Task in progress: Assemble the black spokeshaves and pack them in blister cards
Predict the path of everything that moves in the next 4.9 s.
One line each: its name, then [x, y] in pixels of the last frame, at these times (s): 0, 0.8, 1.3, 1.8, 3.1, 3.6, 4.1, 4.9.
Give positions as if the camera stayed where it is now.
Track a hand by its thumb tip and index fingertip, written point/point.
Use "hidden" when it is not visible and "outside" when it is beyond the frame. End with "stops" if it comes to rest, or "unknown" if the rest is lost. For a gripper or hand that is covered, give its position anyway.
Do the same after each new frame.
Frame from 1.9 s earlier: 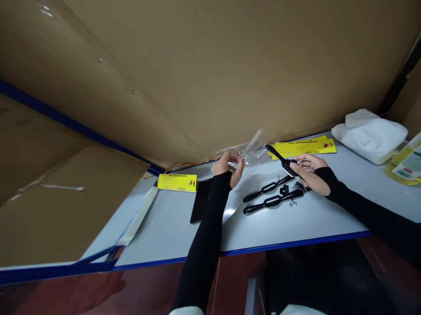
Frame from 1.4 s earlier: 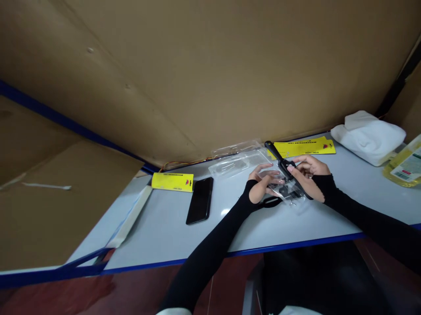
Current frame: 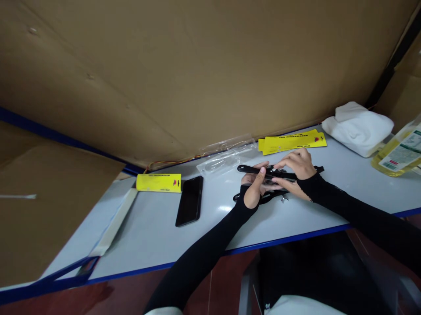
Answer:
black spokeshave: [271, 173] [263, 170] [266, 166] [264, 173] [264, 184] [258, 174] [259, 209] [248, 219]
clear plastic blister: [270, 182] [263, 177] [266, 173] [264, 179] [266, 189] [257, 177] [254, 214] [244, 223]
yellow backing card: [295, 142] [295, 142] [295, 142] [295, 142] [291, 142] [292, 130] [298, 129] [315, 155]
left hand: [265, 167]/[267, 163] [254, 160]/[258, 160] [256, 162]/[259, 160] [259, 164]/[257, 162] [259, 173]/[261, 162] [256, 164]/[251, 155] [269, 202]/[276, 192] [264, 217]/[271, 205]
right hand: [271, 178]/[275, 168] [281, 173]/[279, 170] [284, 164]/[283, 170] [279, 171]/[279, 173] [297, 140]/[299, 139] [305, 135]/[302, 134] [304, 142]/[306, 136] [291, 156]/[309, 149]

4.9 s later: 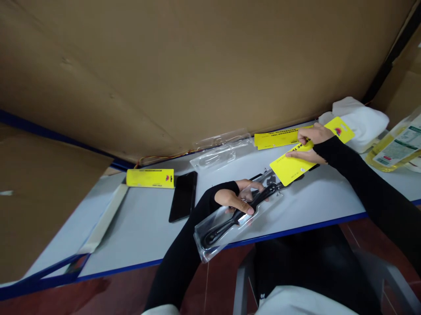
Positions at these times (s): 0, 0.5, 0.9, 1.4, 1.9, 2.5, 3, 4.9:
black spokeshave: [242, 214] [246, 212] [249, 213] [248, 213] [244, 213] [254, 208] hidden hidden
clear plastic blister: [238, 219] [241, 218] [245, 218] [244, 217] [240, 219] [246, 222] [239, 245] hidden
yellow backing card: [310, 151] [292, 167] [305, 159] [315, 151] [309, 155] [284, 168] [259, 195] hidden
left hand: [258, 213]/[265, 201] [262, 211]/[270, 195] [261, 213]/[267, 195] [260, 217]/[271, 200] [256, 217]/[268, 197] [264, 194]/[275, 185] [262, 167]/[273, 179] unknown
right hand: [287, 151]/[305, 144] [273, 163]/[288, 160] [281, 162]/[297, 157] [290, 154]/[306, 151] [286, 156]/[302, 152] [295, 132]/[300, 131] [271, 163]/[273, 144] [274, 165]/[276, 157]

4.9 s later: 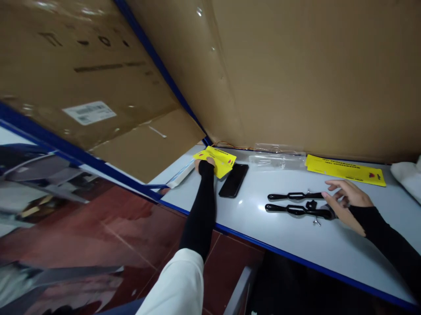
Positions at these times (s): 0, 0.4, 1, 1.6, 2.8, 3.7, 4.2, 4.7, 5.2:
black spokeshave: [296, 195] [296, 195] [300, 196] [299, 191] [298, 187] [295, 186] [301, 185] [306, 193] [300, 189]
steel spokeshave blade: hidden [340, 211] [340, 211] [340, 211] [334, 209] [329, 191] [310, 186] [307, 193] [302, 188]
right hand: [322, 191]/[324, 184] [345, 181]/[350, 174] [345, 219]/[342, 204] [371, 220]/[364, 209] [337, 219]/[338, 205] [327, 191]/[326, 188] [304, 183]/[310, 181] [308, 189]/[302, 180] [306, 193]/[302, 190]

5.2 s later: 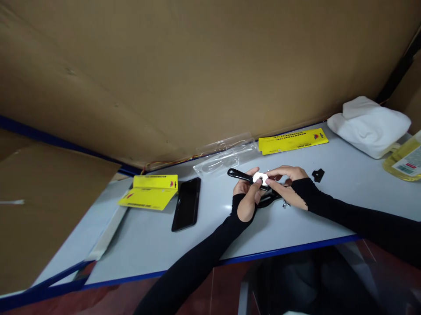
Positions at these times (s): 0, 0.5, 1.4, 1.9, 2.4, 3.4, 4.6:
black spokeshave: [259, 181] [259, 183] [258, 182] [255, 177] [245, 173] [263, 188] [267, 190]
steel spokeshave blade: [260, 179] [261, 179] [262, 179] [256, 175] [246, 171] [264, 183] hidden
black cap iron: [277, 189] [277, 189] [277, 189] [277, 189] [278, 192] [269, 187] [269, 186]
left hand: [262, 179]/[257, 171] [261, 178]/[256, 168] [261, 177]/[263, 172] [251, 170]/[252, 170] [241, 166]/[243, 167] [264, 180]/[266, 180] [265, 181]/[268, 183]
right hand: [267, 181]/[263, 179] [266, 184]/[268, 181] [262, 180]/[268, 180] [276, 170]/[275, 169] [277, 188]/[266, 186] [271, 186]/[269, 180] [267, 182]/[265, 181]

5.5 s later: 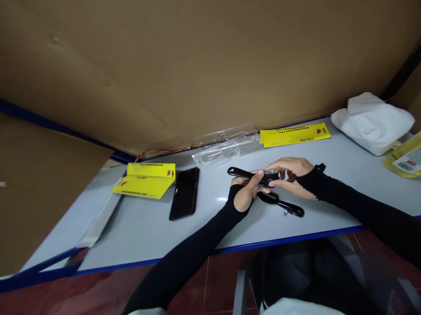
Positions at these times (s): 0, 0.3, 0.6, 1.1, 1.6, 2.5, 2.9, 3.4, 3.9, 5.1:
black spokeshave: [266, 179] [265, 180] [266, 181] [270, 184] [265, 181] [263, 177] [262, 177] [260, 177] [239, 162] [261, 178]
black cap iron: [271, 177] [273, 170] [270, 176] [272, 182] [268, 179] [266, 175] [265, 175] [264, 175] [242, 160] [265, 176]
silver thumb screw: [287, 213] [287, 213] [287, 213] [287, 213] [287, 213] [287, 213] [287, 213] [287, 213] [286, 212] [267, 172]
left hand: [266, 170]/[267, 172] [265, 169]/[266, 172] [267, 172]/[268, 173] [269, 175]/[272, 178] [267, 173]/[269, 173] [263, 169]/[267, 170] [263, 168]/[266, 169] [261, 166]/[263, 168] [241, 153]/[239, 157] [265, 169]/[266, 170]
right hand: [269, 184]/[265, 173] [275, 171]/[274, 166] [274, 172]/[268, 169] [273, 177]/[267, 182] [269, 177]/[271, 176] [269, 177]/[267, 174] [268, 177]/[267, 174] [269, 173]/[269, 171] [286, 220]/[283, 214] [265, 175]/[267, 177]

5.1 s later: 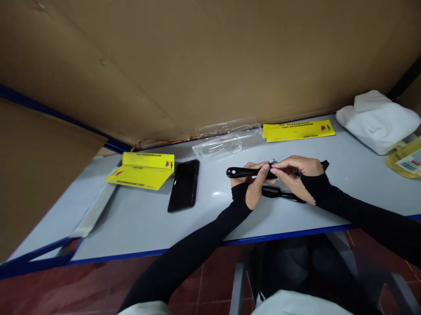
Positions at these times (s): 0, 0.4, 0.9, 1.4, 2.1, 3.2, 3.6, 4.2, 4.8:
left hand: [271, 163]/[270, 164] [270, 164]/[270, 165] [268, 162]/[267, 164] [263, 159]/[264, 161] stops
right hand: [271, 170]/[272, 172] [271, 169]/[280, 179] [275, 175]/[275, 173] [275, 182]/[267, 171] [277, 183]/[274, 179] [275, 182]/[267, 171] [275, 181]/[274, 178] [274, 183]/[268, 173] [274, 183]/[276, 184]

